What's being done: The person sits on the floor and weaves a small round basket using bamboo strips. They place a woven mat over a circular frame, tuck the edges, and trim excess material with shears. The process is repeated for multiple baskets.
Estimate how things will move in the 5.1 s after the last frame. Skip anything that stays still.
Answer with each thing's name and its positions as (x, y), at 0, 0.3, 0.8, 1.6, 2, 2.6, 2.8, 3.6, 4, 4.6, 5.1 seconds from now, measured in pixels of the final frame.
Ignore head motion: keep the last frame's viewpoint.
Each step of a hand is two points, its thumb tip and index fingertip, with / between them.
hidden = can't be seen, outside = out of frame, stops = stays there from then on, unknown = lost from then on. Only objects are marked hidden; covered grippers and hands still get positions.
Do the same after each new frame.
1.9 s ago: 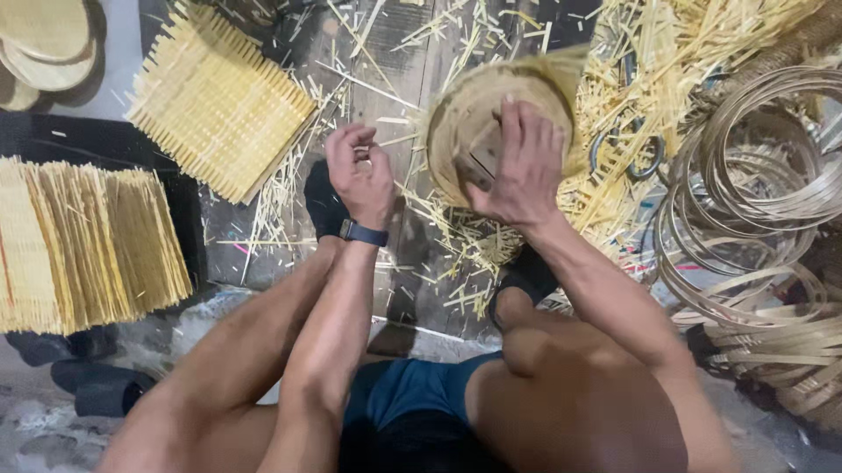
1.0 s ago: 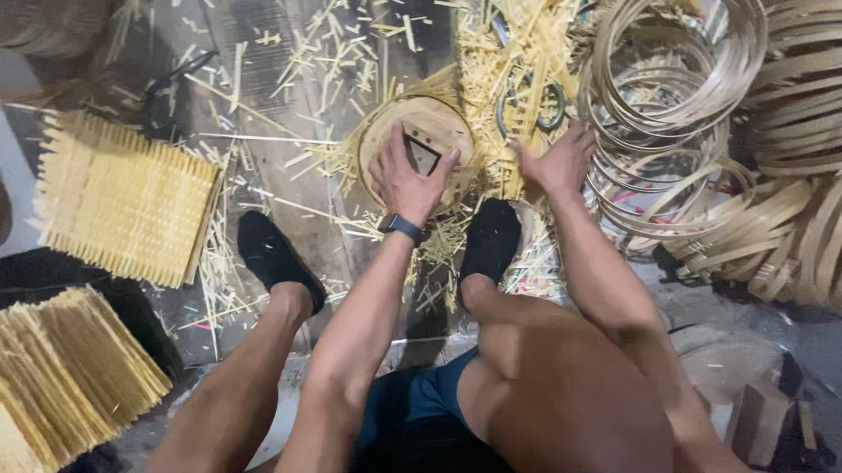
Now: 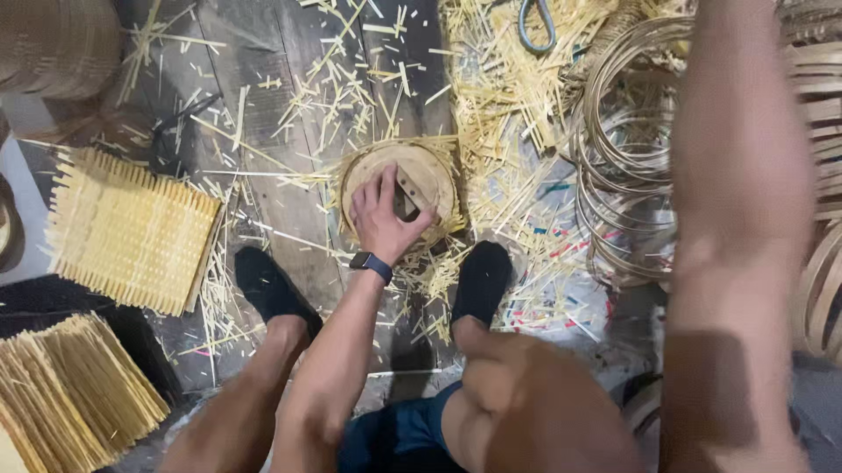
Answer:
round wooden mold with block handle: (397, 194) (389, 189) (390, 184) (391, 201) (391, 201) (390, 200) (390, 201) (402, 209) stops
round woven bamboo basket: (397, 194) (389, 189) (390, 184) (391, 201) (391, 201) (390, 200) (390, 201) (402, 209) stops
large metal shears: (534, 13) outside outside (579, 98) (505, 191) (462, 208) (463, 200) (475, 170) (485, 177) (480, 178) (480, 185)
left hand: (429, 209)/(391, 161) (424, 195)/(386, 160) (428, 193)/(387, 153) (543, 172)/(513, 79) (483, 206)/(437, 173) (432, 214)/(403, 180) (433, 217)/(406, 181) (428, 242)/(390, 174) (428, 246)/(396, 175) stops
right hand: (593, 40)/(598, 30) (536, 28)/(545, 17) (589, 5)/(587, 3) (615, 148)/(592, 97) (501, 230)/(507, 219) (449, 212)/(459, 216) (452, 219)/(474, 222) (490, 183)/(512, 161) (496, 193)/(516, 176) (492, 192)/(516, 176) (489, 198)/(514, 186)

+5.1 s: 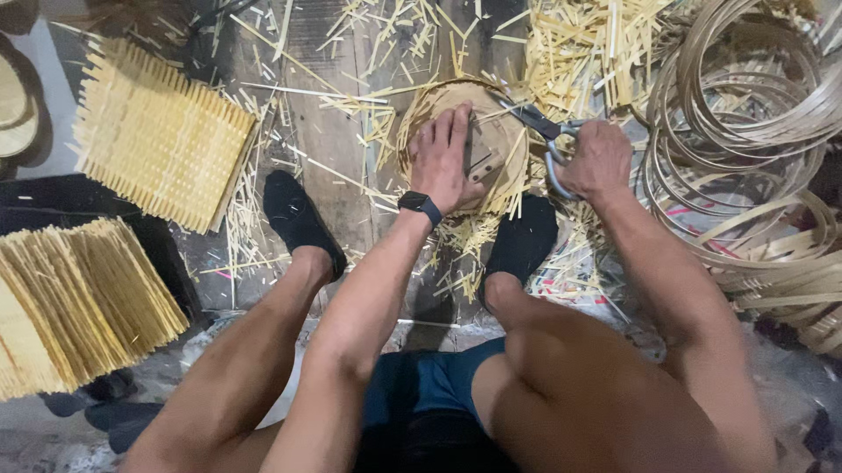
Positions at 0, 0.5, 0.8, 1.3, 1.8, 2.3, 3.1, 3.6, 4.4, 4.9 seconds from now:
large metal shears: (550, 131) (557, 111) (532, 102) (532, 98) (533, 98) (533, 103) (543, 94) (535, 100) (535, 96) (614, 53)
left hand: (478, 191)/(467, 101) (463, 193)/(475, 110) (458, 200)/(483, 116) (483, 168)/(450, 105) (495, 164)/(451, 118) (484, 191)/(466, 126) (470, 187)/(448, 109) (481, 178)/(450, 109) (441, 202)/(483, 137) (459, 191)/(487, 125)
right hand: (554, 149)/(585, 139) (571, 126)/(600, 118) (555, 116)/(579, 105) (556, 105)/(577, 101) (557, 109)/(581, 100) (552, 123)/(581, 95) (563, 101)/(590, 89) (563, 96)/(580, 76) (570, 90)/(584, 82) (590, 70)/(610, 74)

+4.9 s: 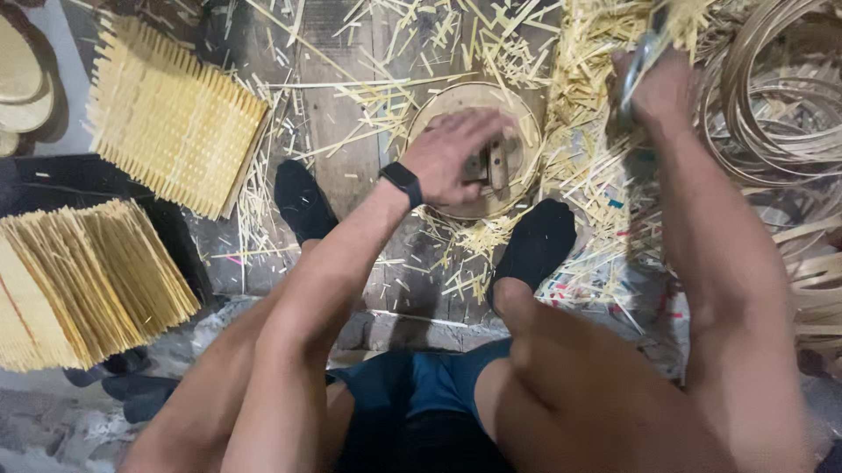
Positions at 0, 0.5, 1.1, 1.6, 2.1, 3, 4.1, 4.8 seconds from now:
round wooden mold with block handle: (474, 150) (493, 149) (493, 138) (510, 113) (501, 112) (612, 158) (526, 149) (427, 120)
round woven bamboo basket: (474, 150) (499, 146) (497, 138) (508, 123) (497, 122) (443, 129) hidden hidden
large metal shears: (647, 46) (627, 57) stops
square woven bamboo mat: (178, 117) (178, 117) (178, 117) (178, 117) (178, 117) (178, 117) (170, 109) (282, 74)
left hand: (473, 189)/(506, 121) (504, 78)/(500, 75) (436, 121)/(432, 118) (439, 145)/(448, 145) (441, 153)/(443, 152) (495, 144)/(480, 118) (289, 145)/(215, 89) (333, 158)/(334, 133)
right hand: (620, 64)/(642, 69) (540, 134)/(554, 135) (552, 159)/(551, 164) (554, 156)/(550, 166) (556, 151)/(572, 142) (666, 167)/(640, 126) (623, 156)/(604, 137) (567, 124)/(542, 125)

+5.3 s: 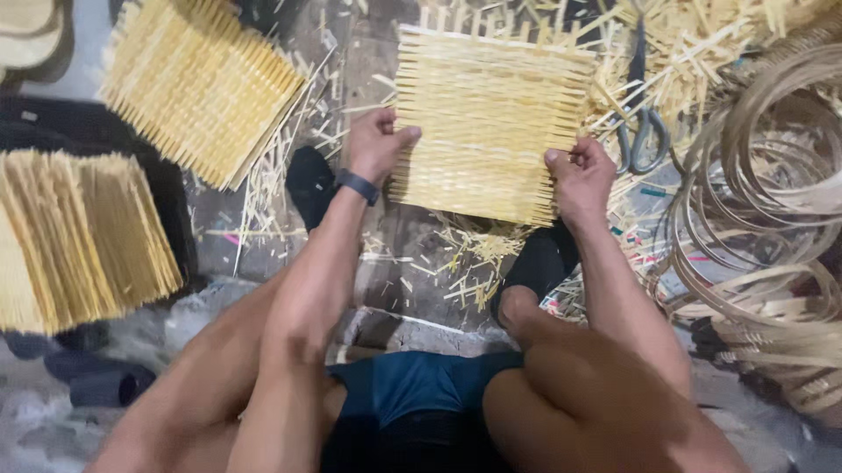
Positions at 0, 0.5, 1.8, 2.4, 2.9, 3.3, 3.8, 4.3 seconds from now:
square woven bamboo mat: (491, 121) (471, 115) (509, 140) stops
thin bamboo hoop: hidden hidden outside (638, 132) (558, 134) (527, 138) (498, 129) (502, 133)
left hand: (416, 130)/(403, 113) (410, 124)/(393, 105) (597, 109)/(595, 74) (510, 49)/(535, 81) (447, 79)/(471, 103) (429, 88)/(443, 101) (428, 119)/(421, 102) (436, 122)/(426, 118)
right hand: (550, 155)/(558, 148) (726, 160)/(780, 147) outside (819, 57)/(771, 104) (702, 77)/(674, 126) (631, 97)/(622, 111) (573, 133)/(580, 127) (578, 130)/(584, 128)

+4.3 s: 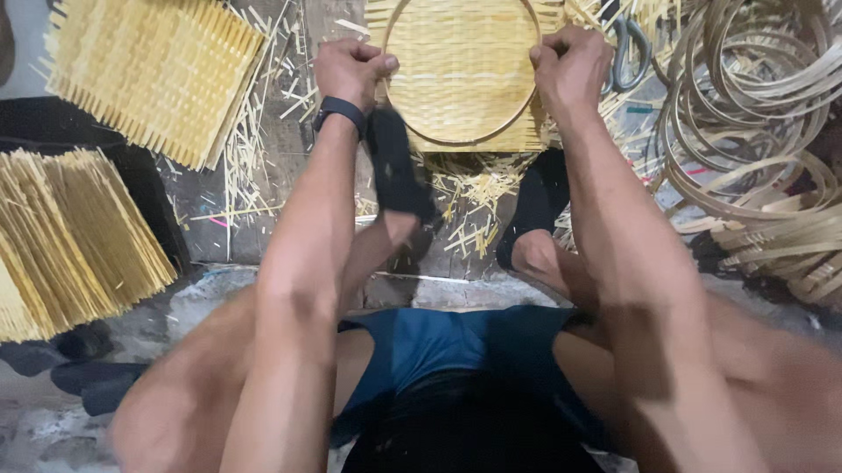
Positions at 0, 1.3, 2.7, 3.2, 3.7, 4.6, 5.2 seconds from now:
square woven bamboo mat: (460, 63) (476, 58) (459, 46) (451, 58) (449, 68) (467, 70) (508, 75)
thin bamboo hoop: (462, 63) (479, 64) (460, 55) (454, 68) (455, 74) (469, 73) (498, 70)
left hand: (391, 61)/(379, 58) outside outside (391, 29)/(373, 15) (387, 36)/(383, 55) (395, 55)/(390, 60) (482, 141)/(503, 119)
right hand: (540, 48)/(547, 45) (430, 149)/(434, 85) outside/(508, 13) outside outside outside (632, 97)/(647, 79)

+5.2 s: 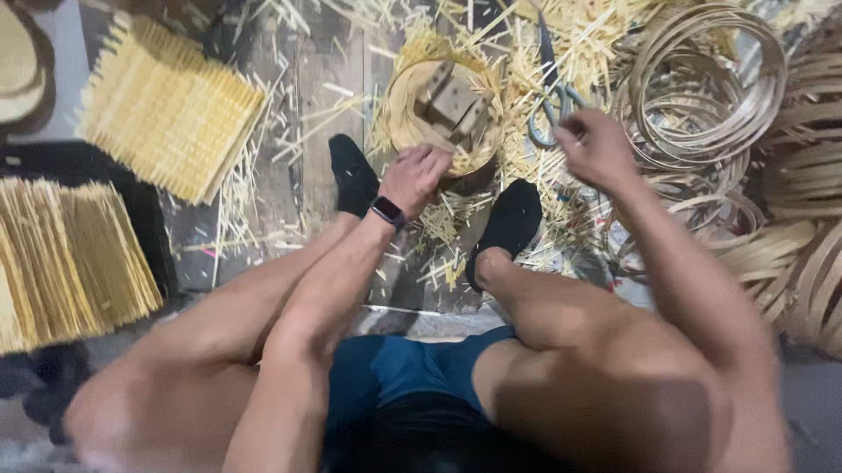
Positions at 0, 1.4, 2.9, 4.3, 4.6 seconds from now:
large metal shears: (553, 84) (553, 84) (536, 133) (508, 103) (516, 103)
left hand: (433, 170)/(448, 151) (434, 139)/(396, 99) (467, 136)/(443, 97) (473, 140)/(436, 77) (470, 156)/(452, 86)
right hand: (554, 137)/(567, 125) (488, 106)/(499, 83) (518, 149)/(548, 140) (522, 124)/(545, 114) (522, 126)/(549, 109)

